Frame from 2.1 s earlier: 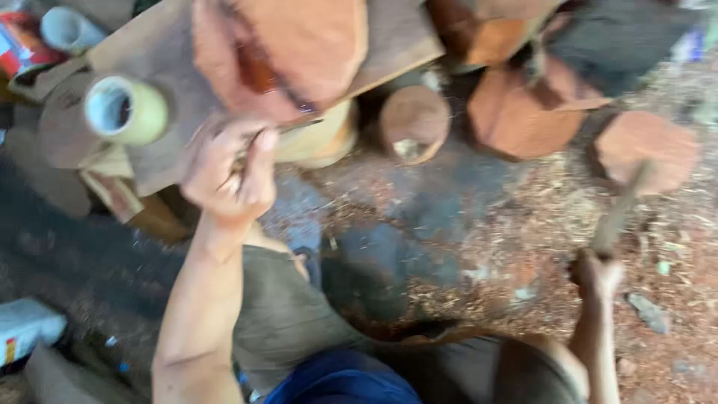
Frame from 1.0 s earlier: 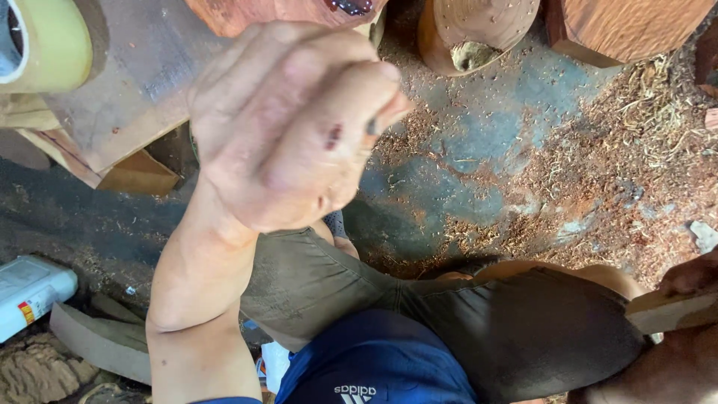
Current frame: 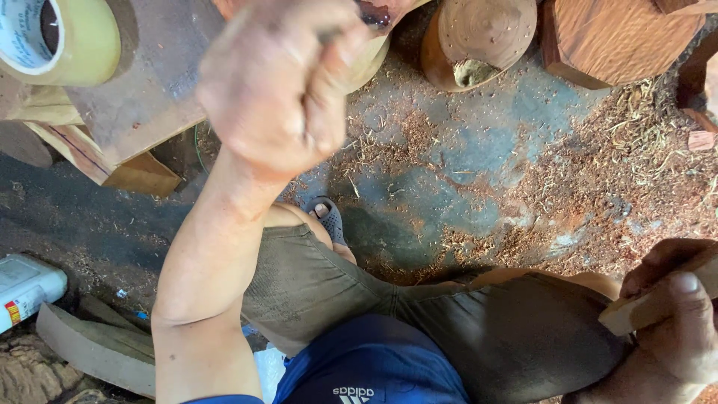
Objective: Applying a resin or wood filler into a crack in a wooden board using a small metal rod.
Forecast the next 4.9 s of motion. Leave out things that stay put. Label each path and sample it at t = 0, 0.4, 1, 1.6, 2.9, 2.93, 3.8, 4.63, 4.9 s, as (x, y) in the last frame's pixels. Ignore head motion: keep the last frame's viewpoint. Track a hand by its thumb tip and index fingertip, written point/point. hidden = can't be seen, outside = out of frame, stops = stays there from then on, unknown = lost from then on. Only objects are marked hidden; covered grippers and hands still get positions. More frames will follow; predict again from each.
thin metal rod: (328, 35) hidden hidden hidden (373, 4) (372, 5) (340, 21) (277, 11) outside
pale wooden plank: (673, 292) (651, 265) (566, 159) (425, 101) (598, 84) (600, 83) (545, 189) (532, 192) (530, 200)
left hand: (360, 23)/(352, 22) outside (393, 53)/(375, 37) (344, 49)/(348, 51) outside outside (332, 16)/outside (273, 19)/outside outside

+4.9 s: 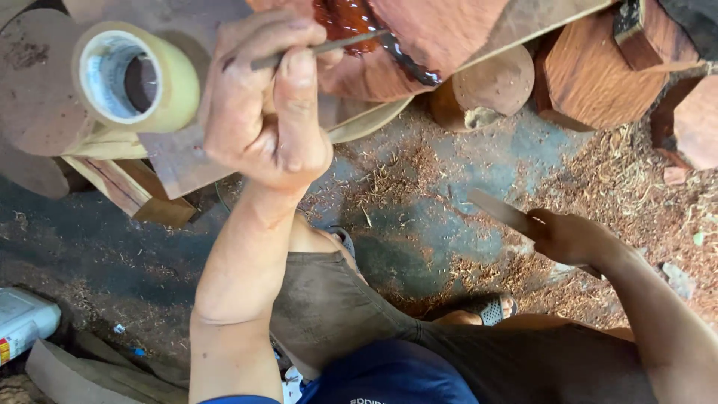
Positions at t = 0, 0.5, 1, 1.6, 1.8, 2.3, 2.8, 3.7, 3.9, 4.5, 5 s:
thin metal rod: (321, 48) outside outside outside outside outside (301, 60) (362, 136) (349, 137) (395, 133) (397, 148)
pale wooden plank: (518, 220) (626, 175) (642, 136) (661, 87) (647, 101) (631, 118) (551, 130) (512, 104) (510, 107) (512, 95) (525, 107)
left hand: (305, 53)/(309, 40) outside outside outside outside outside (266, 68)/(258, 60) (330, 183)/(317, 166) (314, 171)/(298, 155) (375, 189)/(375, 167) (398, 225)/(402, 216)
right hand: (533, 244)/(527, 212) (676, 242)/(663, 210) unknown

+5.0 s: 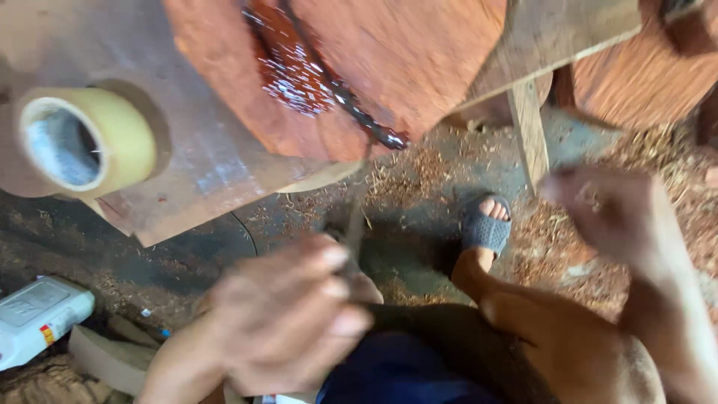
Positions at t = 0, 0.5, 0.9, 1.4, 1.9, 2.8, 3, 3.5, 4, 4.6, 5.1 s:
thin metal rod: (355, 222) (479, 206) (511, 189) (474, 184) (475, 189) (460, 173) (451, 166) (431, 144) (417, 80) outside (403, 114)
left hand: (352, 306)/(349, 309) (453, 299)/(457, 287) (454, 335)/(461, 309) (452, 322)/(450, 302) (447, 319)/(450, 294) (439, 316)/(447, 290) (438, 314)/(446, 289) (436, 312)/(443, 285) (425, 321)/(431, 292) (421, 338)/(419, 319) (421, 339)/(421, 320)
right hand: (545, 194)/(540, 189) (493, 272)/(477, 267) (555, 216)/(552, 202) (517, 210)/(519, 199) (521, 214)/(517, 200) (496, 174)/(494, 176) (485, 164)/(485, 167) (448, 138)/(454, 142) (480, 160)/(483, 144) outside (469, 116)/(445, 116)

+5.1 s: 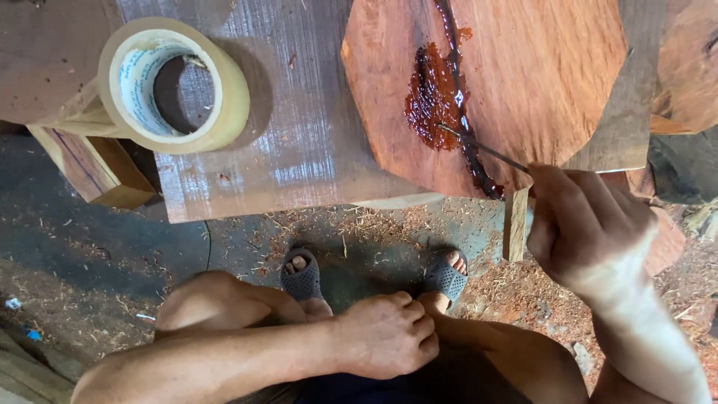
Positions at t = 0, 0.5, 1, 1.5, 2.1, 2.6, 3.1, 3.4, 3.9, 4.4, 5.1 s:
thin metal rod: (497, 155) (511, 94) (515, 87) (518, 73) (507, 100) (503, 122) (523, 163) (520, 159) (516, 62) (505, 73) (499, 96)
right hand: (558, 174)/(538, 168) (580, 128)/(555, 123) (595, 119)/(565, 114) (593, 110)/(571, 105) (581, 132)/(557, 125) (573, 150)/(551, 142) (578, 192)/(576, 175) (580, 182)/(577, 182) (589, 65)/(577, 61) (574, 65)/(562, 64) (557, 78)/(551, 77)

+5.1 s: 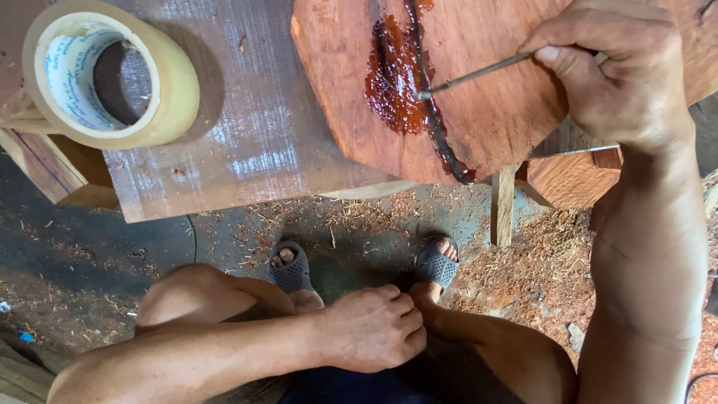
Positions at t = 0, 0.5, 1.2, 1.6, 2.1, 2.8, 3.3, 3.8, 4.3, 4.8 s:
thin metal rod: (487, 70) (523, 176) (453, 176) (453, 180) (455, 174) (455, 174) (453, 172) (455, 170) (478, 177) (494, 175)
left hand: (405, 347)/(406, 330) (401, 341)/(402, 325) (403, 333)/(407, 315) (400, 331)/(407, 311) (401, 330)/(410, 307) (400, 331)/(408, 308) (400, 330)/(410, 306) (399, 330)/(410, 306) (399, 330)/(410, 308) (408, 340)/(407, 324)
right hand: (548, 47)/(542, 47) (571, 172)/(560, 172) (471, 175)/(471, 168) (469, 178)/(469, 171) (469, 177)/(469, 170) (472, 178)/(471, 170) (469, 176)/(468, 169) (471, 174)/(469, 169) (499, 178)/(496, 172) (542, 196)/(533, 185)

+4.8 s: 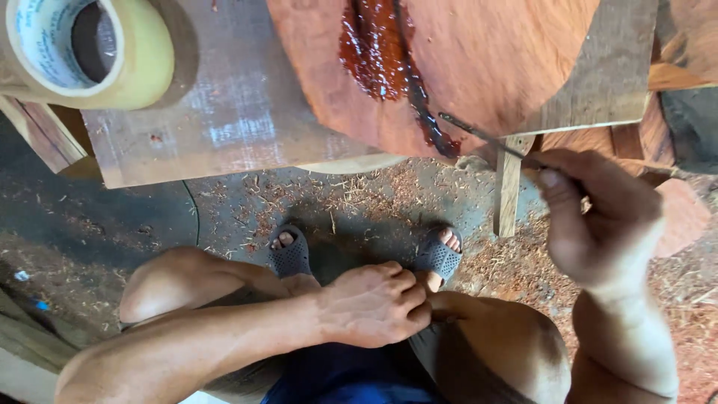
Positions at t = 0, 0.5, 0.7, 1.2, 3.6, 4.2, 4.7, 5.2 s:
thin metal rod: (500, 146) (492, 153) (487, 153) hidden hidden hidden (400, 5) (421, 4)
cracked reddish polygonal wooden board: (435, 40) (435, 40) (435, 40) (435, 40) outside outside stops
left hand: (409, 321)/(410, 306) (405, 322)/(403, 306) (405, 324)/(404, 308) (409, 328)/(410, 312) (304, 128)/(289, 67) (339, 237)/(373, 182) (337, 222)/(380, 194) (344, 213)/(375, 186)
right hand: (553, 167)/(543, 156) (526, 176)/(525, 169) (525, 185)/(523, 172) (591, 171)/(578, 167) outside (537, 199)/(544, 192) (467, 26)/(449, 0) (470, 29)/(455, 12)

